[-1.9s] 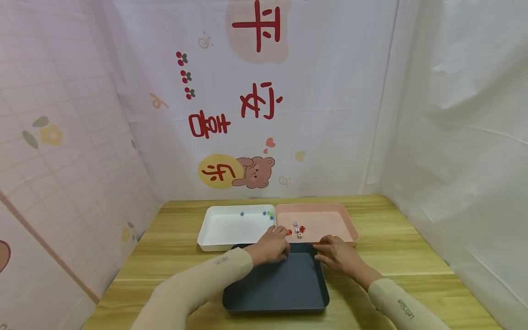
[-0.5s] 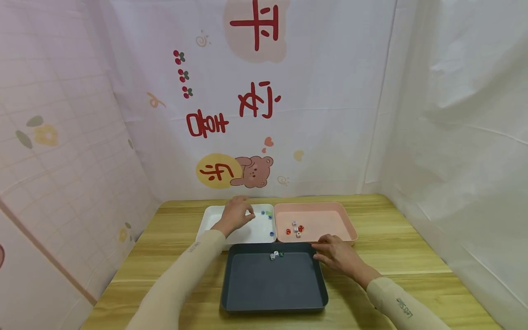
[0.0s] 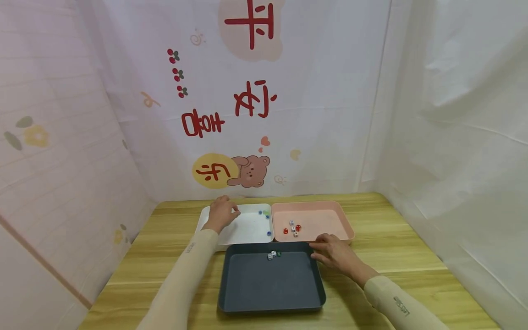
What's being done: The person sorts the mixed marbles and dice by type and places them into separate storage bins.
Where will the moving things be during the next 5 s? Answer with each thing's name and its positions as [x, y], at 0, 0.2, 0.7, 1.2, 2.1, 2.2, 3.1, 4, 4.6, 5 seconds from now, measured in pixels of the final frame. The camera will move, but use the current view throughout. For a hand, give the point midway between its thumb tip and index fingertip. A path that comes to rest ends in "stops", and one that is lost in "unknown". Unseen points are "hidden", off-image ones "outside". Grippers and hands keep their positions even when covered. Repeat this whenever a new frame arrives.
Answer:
brown glass marble: [239, 213] [238, 212] [255, 214] stops
green glass marble: [279, 254] [279, 254] [279, 254] [279, 254] [279, 254] [279, 254] [279, 254] hidden hidden [275, 242]
left hand: [238, 214] [237, 215] [239, 208] [243, 211] [262, 226] [265, 229] [278, 251] [280, 262] [282, 258] [277, 245]

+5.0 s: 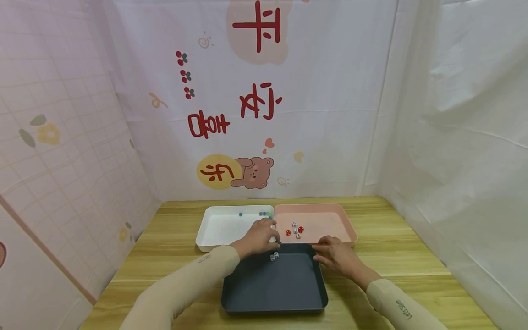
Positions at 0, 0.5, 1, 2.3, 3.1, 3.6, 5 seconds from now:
green glass marble: [278, 243] [260, 223] [244, 217] [257, 213] stops
left hand: [280, 246] [261, 226] [245, 219] [232, 223] unknown
right hand: [315, 254] [315, 254] [315, 254] [314, 254] [314, 253] [297, 247] [273, 258]

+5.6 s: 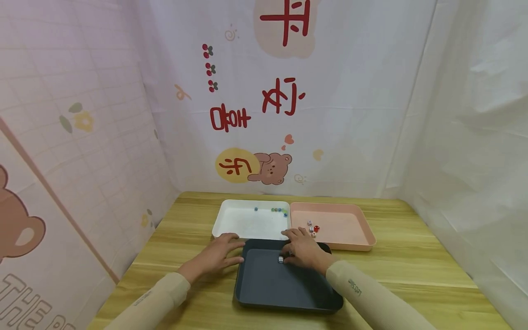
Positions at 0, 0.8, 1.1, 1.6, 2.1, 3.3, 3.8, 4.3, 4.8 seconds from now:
white die: [280, 259] [286, 253] [297, 235] [326, 220] [309, 217] stops
right hand: [283, 260] [287, 254] [300, 237] [326, 223] [330, 219] [303, 234] [296, 249] [294, 258] [296, 259]

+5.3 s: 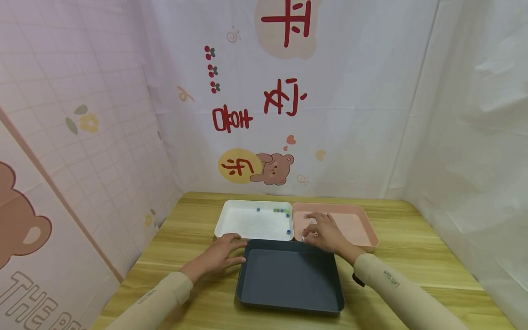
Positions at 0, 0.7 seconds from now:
white die: [304, 238] [318, 228]
right hand: [306, 242] [322, 232]

